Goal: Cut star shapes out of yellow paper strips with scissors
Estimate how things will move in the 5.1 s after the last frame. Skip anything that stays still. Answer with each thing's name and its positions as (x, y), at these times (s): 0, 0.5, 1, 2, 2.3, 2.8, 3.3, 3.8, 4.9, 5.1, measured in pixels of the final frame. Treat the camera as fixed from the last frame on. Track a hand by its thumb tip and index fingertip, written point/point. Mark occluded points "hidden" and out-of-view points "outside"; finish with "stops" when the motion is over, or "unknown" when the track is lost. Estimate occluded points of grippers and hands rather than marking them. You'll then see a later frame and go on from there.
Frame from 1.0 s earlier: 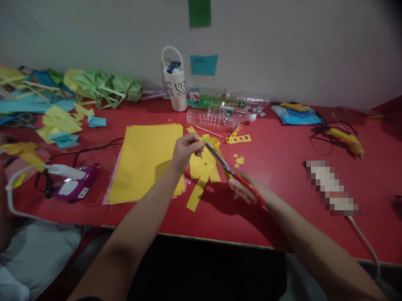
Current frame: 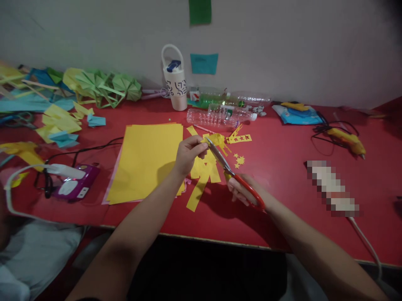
yellow paper strip with star cutouts: (215, 142) (215, 142) (208, 146) (202, 147) (203, 148) (204, 149) stops
left hand: (207, 144)/(205, 151) (207, 145)/(204, 150) (204, 141)/(201, 146) (200, 140)/(198, 145) (201, 142)/(199, 147) (203, 145)/(201, 151) (202, 146)/(200, 150) (201, 147)/(199, 151) stops

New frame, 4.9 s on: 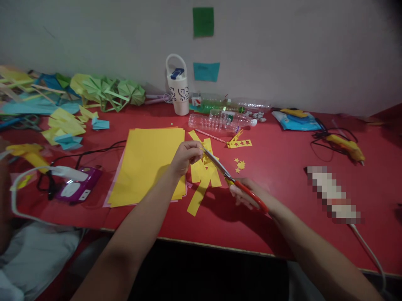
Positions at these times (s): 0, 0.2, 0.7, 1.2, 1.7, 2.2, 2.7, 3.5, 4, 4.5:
left hand: (202, 152)/(199, 156) (202, 153)/(199, 156) (201, 153)/(198, 156) (201, 153)/(197, 157) (202, 153)/(198, 156) (206, 148)/(204, 157) (206, 148)/(204, 157) stops

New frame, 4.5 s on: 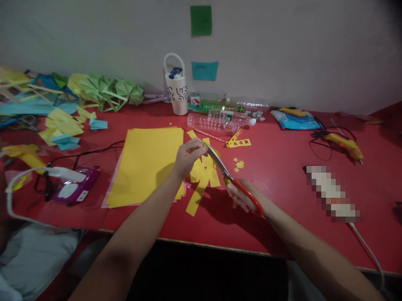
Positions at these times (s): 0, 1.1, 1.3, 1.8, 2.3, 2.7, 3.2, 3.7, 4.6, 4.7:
red-handled scissors: (231, 178) (264, 154) (269, 150) (262, 153) (258, 155) (239, 169) (233, 173) stops
yellow paper strip with star cutouts: (206, 156) (246, 160) (252, 161) (247, 167) (238, 170) (205, 144) (209, 146) stops
left hand: (205, 148)/(206, 157) (228, 163)/(224, 169) (229, 161)/(226, 167) (243, 164)/(239, 167) (237, 171)/(228, 174) (207, 145)/(203, 149) (210, 148)/(204, 152) stops

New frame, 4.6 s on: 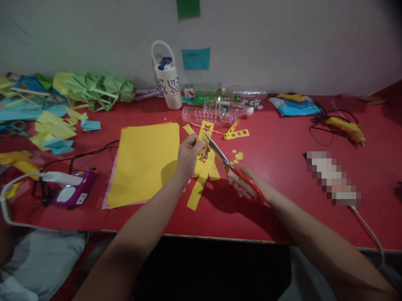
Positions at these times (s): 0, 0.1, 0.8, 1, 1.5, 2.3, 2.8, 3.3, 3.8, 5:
yellow paper strip with star cutouts: (204, 139) (204, 139) (203, 140) (207, 141) (206, 143) (201, 151) (208, 144) (207, 144) (207, 144) (198, 140)
left hand: (207, 142)/(202, 146) (207, 142)/(202, 146) (201, 138)/(199, 142) (204, 141)/(199, 148) (203, 143)/(202, 147) (199, 147)/(197, 148) (204, 144)/(203, 146) (204, 143)/(203, 145) (204, 144)/(202, 145) (196, 137)/(192, 139)

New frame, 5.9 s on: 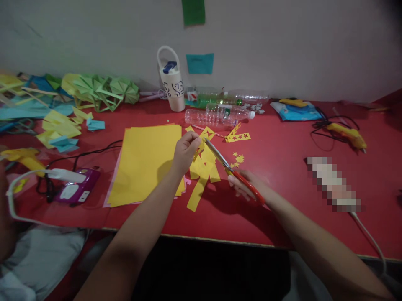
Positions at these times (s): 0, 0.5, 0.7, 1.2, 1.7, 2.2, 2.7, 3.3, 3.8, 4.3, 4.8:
red-handled scissors: (231, 170) (231, 170) (231, 170) (239, 161) (231, 168) stops
yellow paper strip with star cutouts: (203, 142) (204, 142) (204, 142) (210, 132) (200, 140) stops
left hand: (201, 139)/(197, 146) (202, 140)/(198, 146) (201, 140)/(197, 147) (199, 141)/(198, 142) (204, 137)/(204, 154) (200, 139)/(200, 148) (201, 139)/(203, 151) (200, 140)/(202, 152) stops
right hand: (220, 179)/(234, 185) (220, 178)/(234, 186) (220, 177)/(235, 186) (239, 163)/(238, 183) (225, 175)/(234, 187) (221, 179)/(233, 187) stops

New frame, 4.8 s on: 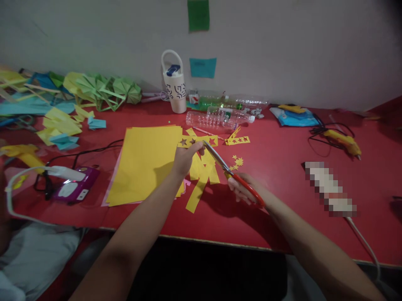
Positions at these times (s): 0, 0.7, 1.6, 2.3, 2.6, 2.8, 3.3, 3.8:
yellow paper strip with star cutouts: (198, 142) (200, 143) (201, 143) (200, 141) (198, 138) (201, 139) (196, 134) (198, 134)
left hand: (201, 142)/(201, 151) (207, 143)/(205, 153) (208, 144)/(205, 155) (202, 141)/(202, 150) (200, 139)/(198, 144) (201, 138)/(200, 145) (200, 139)/(199, 143) (201, 143)/(202, 144)

